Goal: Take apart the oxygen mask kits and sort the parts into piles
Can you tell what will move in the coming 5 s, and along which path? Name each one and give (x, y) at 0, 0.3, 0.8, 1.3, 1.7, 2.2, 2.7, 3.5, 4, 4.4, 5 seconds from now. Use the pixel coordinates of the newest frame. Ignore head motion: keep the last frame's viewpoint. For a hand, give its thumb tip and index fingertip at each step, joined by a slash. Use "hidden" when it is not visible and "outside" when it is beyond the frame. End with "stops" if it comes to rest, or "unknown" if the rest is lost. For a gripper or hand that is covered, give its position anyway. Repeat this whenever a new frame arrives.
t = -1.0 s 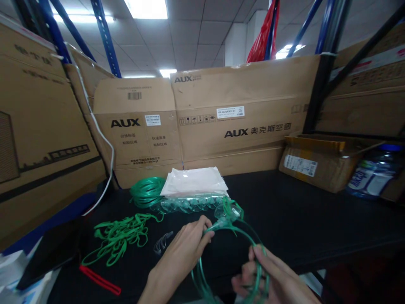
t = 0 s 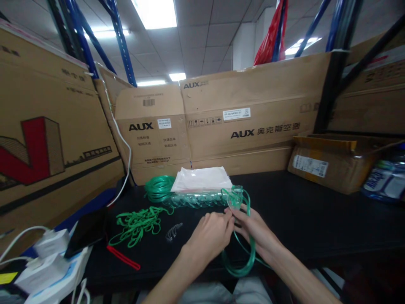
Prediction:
oxygen mask with coiled green tubing: (239, 226) (261, 230) (261, 229) (261, 228) (278, 234) (262, 247) (259, 252) (293, 268) (291, 265) stops
white and clear plastic pouch: (202, 178) (202, 178) (202, 178) (205, 179) (218, 173) (233, 192) (237, 185) (259, 217) (251, 211) stops
left hand: (232, 222)/(235, 217) (229, 180)/(224, 180) (228, 177)/(222, 173) (222, 175)/(217, 171) (223, 174)/(223, 176) (238, 195)/(243, 193) (254, 215)/(260, 209) (277, 228)/(289, 225) (288, 237)/(302, 236) (301, 257)/(315, 259) (290, 242)/(288, 238)
right hand: (229, 207)/(229, 207) (250, 210)/(251, 209) (250, 211)/(250, 212) (251, 209)/(250, 210) (263, 209)/(254, 200) (243, 229)/(244, 229) (244, 226)/(243, 224) (280, 252)/(297, 289) (275, 243)/(290, 272) (271, 250)/(288, 271) (270, 246)/(269, 262)

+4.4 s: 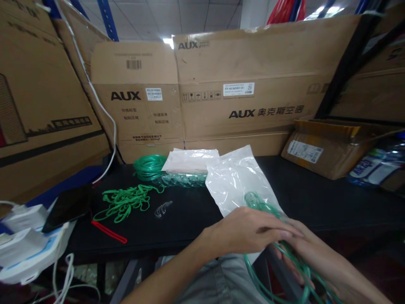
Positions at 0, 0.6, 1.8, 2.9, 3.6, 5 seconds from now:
oxygen mask with coiled green tubing: (275, 242) (276, 240) (272, 235) (262, 222) (262, 214) (264, 188)
white and clear plastic pouch: (246, 193) (246, 191) (253, 200) (252, 202) (257, 204) (270, 189)
left hand: (288, 234)/(300, 236) (278, 221)/(276, 217) (282, 227)/(290, 221) (275, 218)/(288, 214) (292, 223)/(299, 215) (290, 235)/(276, 215)
right hand: (259, 228)/(272, 246) (259, 225)/(255, 238) (275, 251)/(271, 233) (284, 270)/(270, 254) (278, 239)/(276, 236) (319, 199)/(311, 194)

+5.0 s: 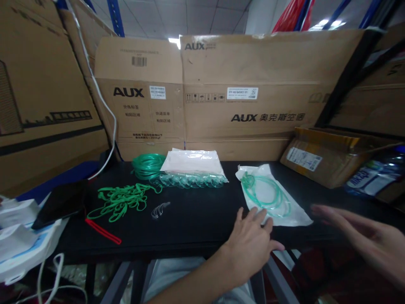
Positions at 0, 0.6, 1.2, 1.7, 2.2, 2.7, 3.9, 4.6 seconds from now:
oxygen mask with coiled green tubing: (265, 194) (265, 181) (282, 174) stops
white and clear plastic pouch: (271, 196) (269, 181) (284, 176) stops
clear green oxygen mask: hidden hidden (220, 181) (220, 181) (222, 198) (198, 202) stops
left hand: (290, 244)/(275, 223) (298, 295)/(297, 283) (249, 240)/(252, 233) (202, 194)/(209, 177) (190, 191)/(193, 185) (169, 204)/(171, 201) (182, 197)/(183, 202) (188, 202)/(194, 195)
right hand: (320, 210)/(311, 203) (255, 176)/(255, 166) (225, 174)/(222, 170) (217, 183)/(212, 179) (219, 200)/(213, 192) (194, 205)/(188, 195) (202, 208)/(196, 195) (199, 209)/(194, 201)

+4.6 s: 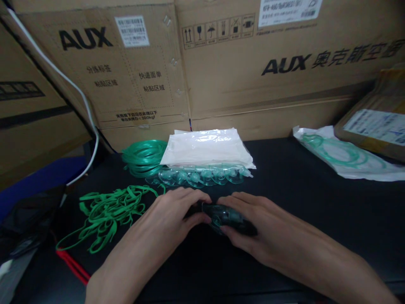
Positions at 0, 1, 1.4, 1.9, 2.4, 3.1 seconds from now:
clear green oxygen mask: (225, 217) (231, 193) (234, 200) (245, 205) (244, 208) (243, 213)
small metal nose clip: hidden (203, 176) (216, 190) (224, 195) (226, 202) (228, 204)
left hand: (205, 215)/(214, 204) (211, 181)/(212, 192) (221, 198)/(213, 203) (224, 201)/(225, 197) (229, 206)/(224, 203) (225, 205)/(224, 213)
right hand: (227, 230)/(215, 215) (224, 204)/(209, 182) (232, 193)/(221, 187) (248, 199)/(231, 195) (233, 205)/(229, 196) (234, 218)/(234, 221)

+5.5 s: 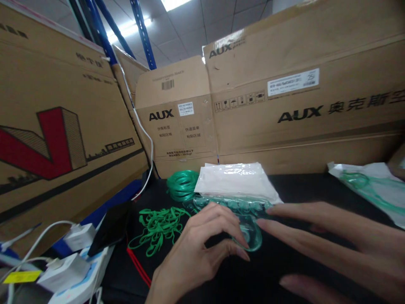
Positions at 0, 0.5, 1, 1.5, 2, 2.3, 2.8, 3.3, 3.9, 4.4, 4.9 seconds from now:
clear green oxygen mask: (247, 234) (254, 245) (250, 240) (255, 246) (256, 246) (255, 254) (260, 258) (238, 241) (262, 253) (281, 243) (313, 241)
small metal nose clip: hidden hidden hidden hidden (252, 236) (252, 237) hidden hidden (249, 243) (266, 232) (296, 229)
green elastic strap: hidden hidden hidden hidden hidden hidden hidden hidden hidden (161, 201) (257, 244)
left hand: (255, 250)/(253, 256) (251, 254)/(259, 267) (248, 250)/(253, 269) (254, 256)/(259, 274) (248, 253)/(254, 268) (254, 265)/(260, 282) (259, 265)/(260, 280) (239, 233)/(242, 231) (167, 219)/(165, 223) (178, 153)/(178, 160) (241, 217)/(239, 229)
right hand: (295, 289)/(282, 244) (265, 255)/(262, 274) (259, 246)/(255, 268) (261, 255)/(260, 280) (259, 265)/(252, 262) (259, 274)/(258, 294) (260, 262)/(273, 283) (239, 243)/(226, 216) (263, 259)/(246, 233) (281, 252)/(266, 220) (312, 249)/(294, 220)

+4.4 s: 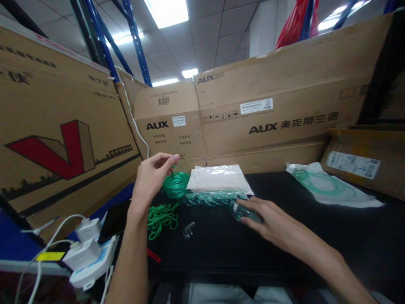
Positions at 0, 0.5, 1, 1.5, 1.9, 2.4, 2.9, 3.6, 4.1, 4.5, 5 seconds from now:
clear green oxygen mask: (244, 213) (261, 209) (275, 205) (270, 205) (265, 205) (261, 207) (259, 209) (250, 211) (244, 211) (239, 214) (236, 213)
small metal nose clip: (235, 208) (253, 203) (267, 196) (262, 197) (260, 197) (255, 199) (254, 200) (248, 201) hidden hidden hidden
green elastic strap: (166, 187) (230, 216) (230, 221) (216, 220) (211, 220) (206, 219) (225, 218) (226, 219) (226, 216) stops
left hand: (178, 156)/(177, 161) (220, 199)/(220, 210) (242, 226)/(253, 220) (260, 226)/(259, 228) (253, 216)/(256, 214) (246, 215)/(250, 215) (245, 218)/(249, 217) (243, 216)/(241, 208) (243, 218)/(241, 204) (242, 218)/(239, 206) (238, 216)/(237, 205)
right hand: (243, 217)/(236, 201) (259, 212)/(253, 199) (271, 204)/(266, 194) (266, 206)/(261, 196) (263, 208)/(257, 196) (258, 212)/(253, 197) (258, 213)/(251, 196) (250, 216)/(242, 201) (245, 209)/(244, 201) (240, 209)/(239, 213) (239, 209)/(235, 213)

